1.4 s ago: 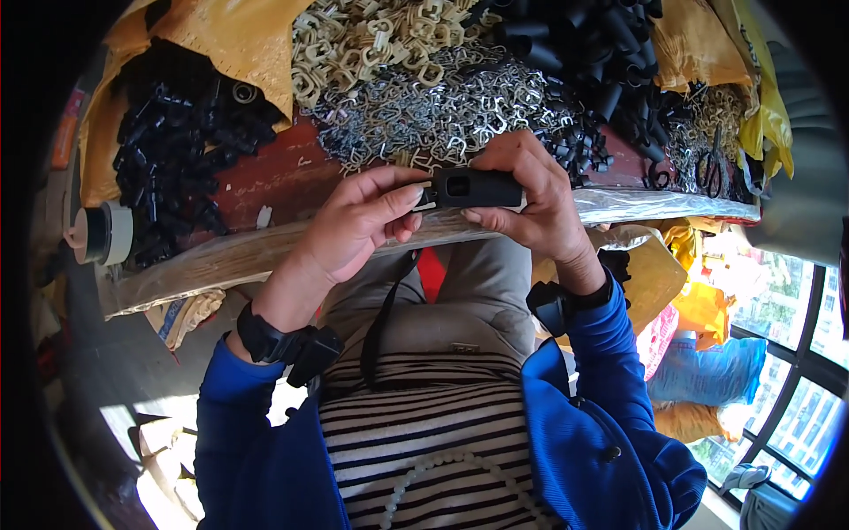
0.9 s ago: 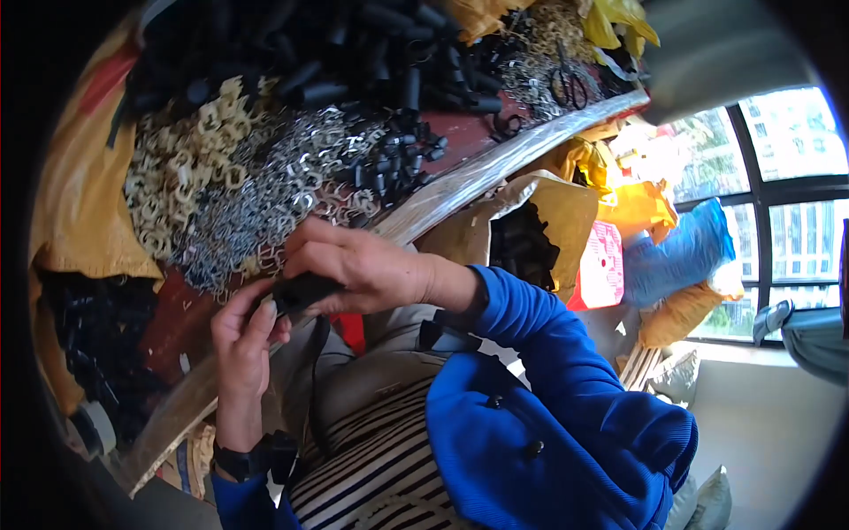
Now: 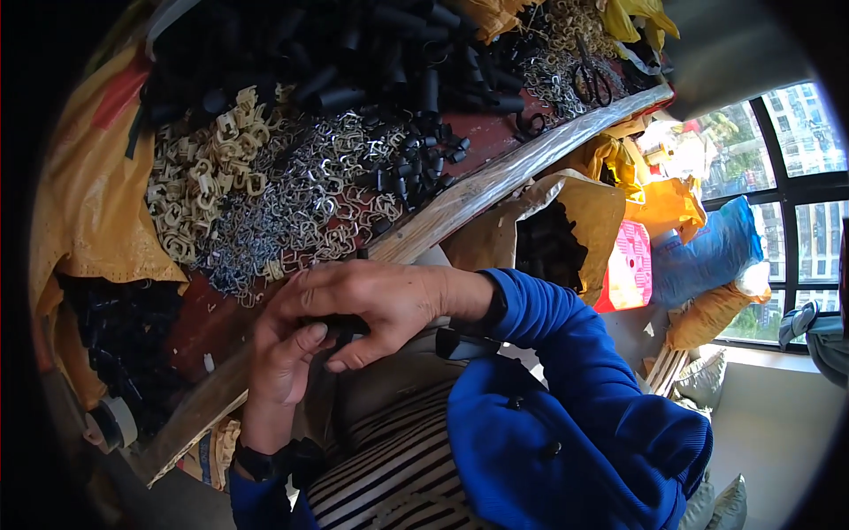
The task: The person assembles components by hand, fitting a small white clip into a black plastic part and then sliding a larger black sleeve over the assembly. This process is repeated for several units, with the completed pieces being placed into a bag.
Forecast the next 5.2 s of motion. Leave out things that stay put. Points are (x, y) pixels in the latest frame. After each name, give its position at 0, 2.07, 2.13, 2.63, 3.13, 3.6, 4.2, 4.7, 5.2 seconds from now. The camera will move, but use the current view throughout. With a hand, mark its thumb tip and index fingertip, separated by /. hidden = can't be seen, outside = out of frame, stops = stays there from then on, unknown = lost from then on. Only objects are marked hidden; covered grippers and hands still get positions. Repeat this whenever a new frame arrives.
black plastic inner part: hidden hidden hidden (163, 383) (199, 398) (208, 385) (212, 375) (213, 365) (219, 370)
left hand: (317, 324)/(306, 271) (190, 374)/(179, 358) (196, 379)/(184, 361) (143, 377)/(149, 365) (169, 376)/(195, 364) (193, 376)/(208, 352) (197, 383)/(206, 342) (198, 377)/(206, 346) (208, 382)/(216, 356)
right hand: (349, 383)/(281, 324) (277, 293)/(274, 284) (281, 292)/(277, 284) (275, 299)/(266, 293) (257, 309)/(254, 303) (257, 307)/(260, 300) (249, 307)/(252, 301) (255, 309)/(253, 301) (251, 325)/(254, 319)

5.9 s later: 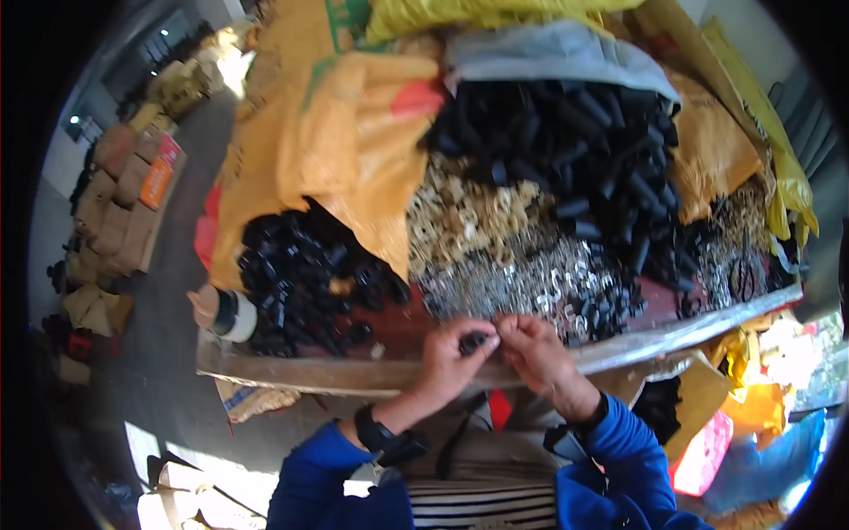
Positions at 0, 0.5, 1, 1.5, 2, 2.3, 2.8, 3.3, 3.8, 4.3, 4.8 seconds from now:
black plastic inner part: (472, 343) (476, 312) (520, 305) (478, 332) (423, 308) (424, 347) (502, 398) (537, 371) (528, 359) (513, 342) (512, 329)
left hand: (493, 337)/(488, 331) (503, 315)/(503, 313) (547, 305)/(543, 300) (508, 337)/(505, 337) (446, 315)/(450, 321) (447, 355)/(449, 366) (503, 388)/(515, 385) (520, 367)/(538, 359) (523, 366)/(535, 365) (501, 342)/(513, 341) (499, 332)/(513, 330)
right hand: (503, 321)/(500, 328) (520, 308)/(514, 317) (560, 300)/(554, 307) (540, 334)/(543, 330) (455, 323)/(456, 317) (460, 370)/(461, 366) (529, 411)/(539, 412) (545, 387)/(549, 383) (533, 374)/(533, 373) (555, 301)/(561, 296) (569, 298)/(555, 302)

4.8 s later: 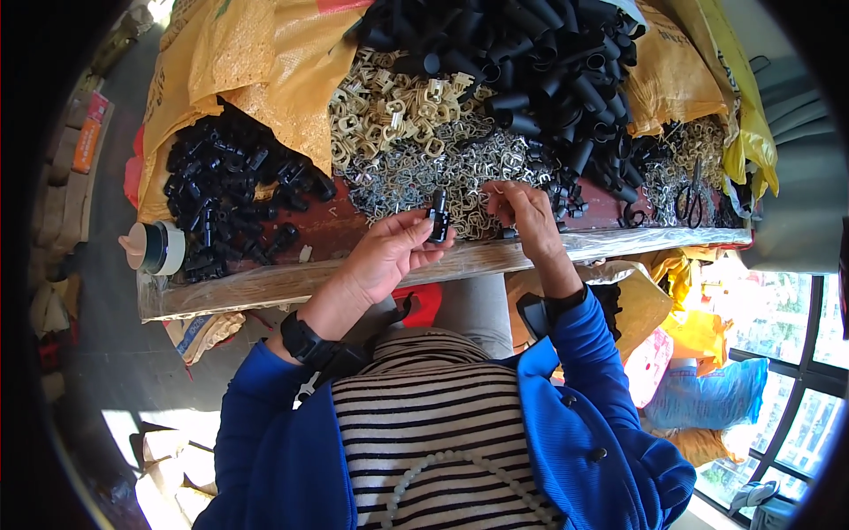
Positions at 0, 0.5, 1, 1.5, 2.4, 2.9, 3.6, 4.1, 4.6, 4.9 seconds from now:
black plastic inner part: (438, 217) (439, 210) (439, 212) (451, 222) (428, 221) (396, 193) (419, 209) (420, 226) stops
small white plastic clip: hidden hidden hidden hidden hidden hidden (439, 214) (420, 238) stops
small metal spring clip: hidden (455, 214) (463, 226) (461, 226) (437, 218) hidden hidden hidden hidden hidden
left hand: (423, 221)/(440, 219) (424, 216)/(443, 210) (426, 221)/(445, 211) (434, 225)/(449, 218) (411, 228)/(425, 222) (381, 208)/(393, 199) (401, 221)/(414, 208) (404, 237)/(415, 227) (411, 230)/(423, 227) (412, 227)/(425, 224)
right hand: (503, 185)/(487, 191) (464, 220)/(453, 210) (471, 217)/(467, 224) (469, 230)/(469, 227) (444, 208)/(450, 210) (427, 198)/(431, 191) (449, 207)/(444, 208) (428, 230)/(430, 225) (519, 212)/(526, 203) (521, 205)/(527, 197)

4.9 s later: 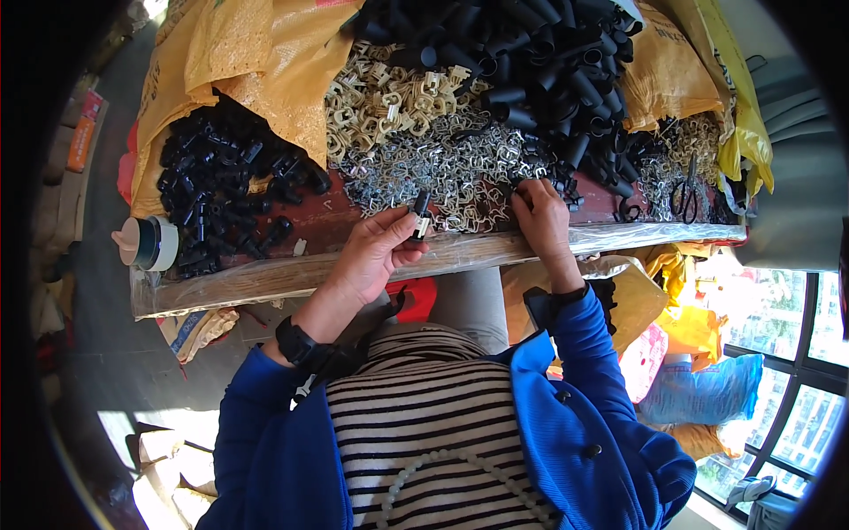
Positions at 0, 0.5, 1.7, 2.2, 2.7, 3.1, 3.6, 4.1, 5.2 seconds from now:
black plastic inner part: (419, 216) (423, 216) (416, 253) (422, 233) (415, 224) (409, 222) (396, 222) (395, 229) hidden
small white plastic clip: (422, 228) (425, 227) (421, 254) (424, 241) (417, 232) (414, 233) (388, 223) (387, 225) hidden
small black plastic cap: (520, 195) (485, 213) hidden (428, 225) (423, 210) (419, 213) (408, 214) (410, 225) hidden
black plastic sleeve with strap: hidden hidden hidden hidden hidden hidden (543, 126) (453, 212) (421, 240)
left hand: (408, 218)/(421, 215) (411, 220)/(424, 211) (410, 239)/(421, 246) (414, 234)/(429, 220) (405, 231)/(417, 213) (401, 232)/(407, 213) (383, 231)/(392, 214) (381, 230)/(390, 219) (395, 230)/(402, 226)
right hand: (518, 196)/(523, 188) (485, 212)/(486, 204) (448, 242)/(428, 231) (431, 244)/(431, 220) (493, 166)/(499, 145) (509, 124)/(513, 97) (534, 141)/(542, 116) (468, 201)/(449, 193) (450, 214)/(429, 213)

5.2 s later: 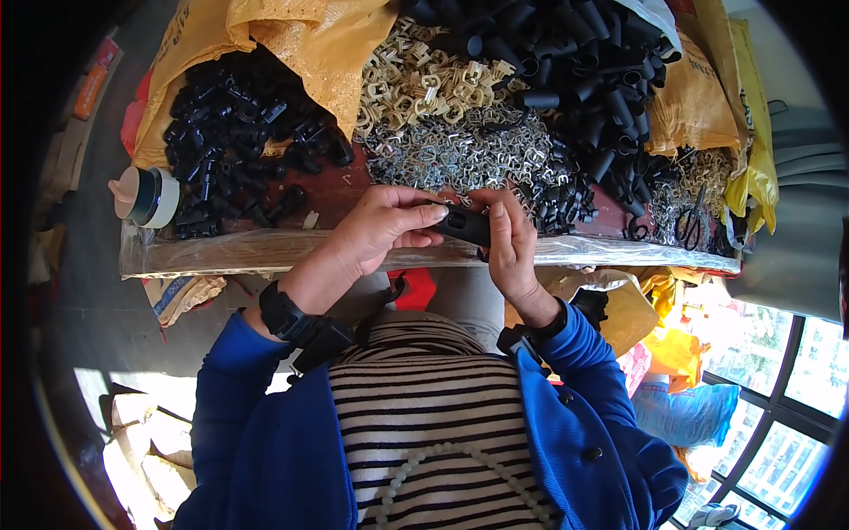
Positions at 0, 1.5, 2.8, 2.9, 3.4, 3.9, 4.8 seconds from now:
black plastic inner part: hidden (311, 168) (440, 169) (452, 165) (461, 170) (476, 181) (508, 186)
left hand: (438, 209)/(442, 206) (321, 163)/(309, 139) (436, 157)/(445, 139) (450, 166)/(454, 144) (459, 181)/(464, 160) (480, 173)/(484, 167) (521, 193)/(519, 188)
right hand: (499, 202)/(474, 198) (618, 286)/(625, 281) (518, 192)/(510, 186) (523, 194)/(515, 188) (532, 195)/(524, 189) (530, 195)/(523, 185) (538, 202)/(539, 211)

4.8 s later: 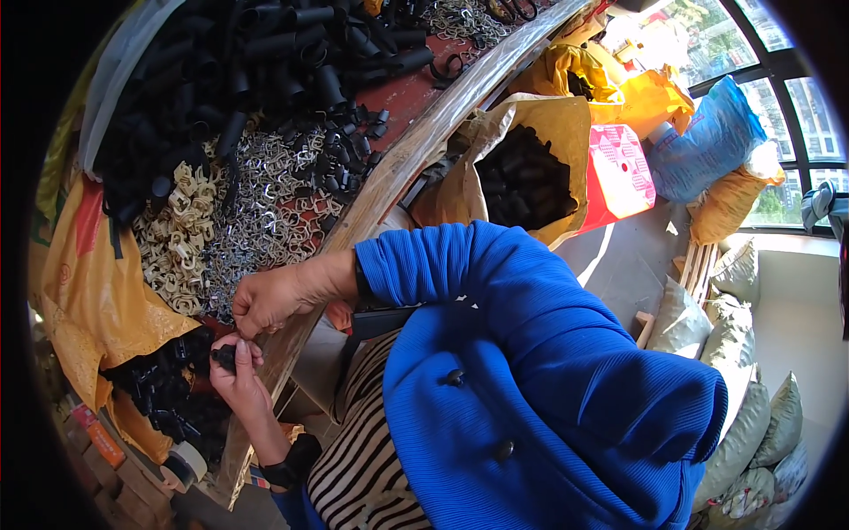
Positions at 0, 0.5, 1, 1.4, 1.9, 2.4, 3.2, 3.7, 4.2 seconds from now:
black plastic inner part: (227, 358) (221, 360) (227, 384) (241, 399) (246, 399) (242, 407) (239, 395) stops
left hand: (239, 342)/(238, 337) (223, 345)/(225, 340) (222, 399)/(224, 375) (239, 411)/(243, 392) (244, 411)/(250, 394) (241, 418)/(244, 405) (243, 411)/(239, 395) stops
right hand: (246, 339)/(257, 338) (233, 348)/(234, 336) (240, 392)/(233, 387) (254, 408)/(246, 405) (253, 406)/(248, 401) (260, 338)/(246, 329) (276, 419)/(246, 409) (274, 419)/(242, 401) (258, 406)/(233, 393)

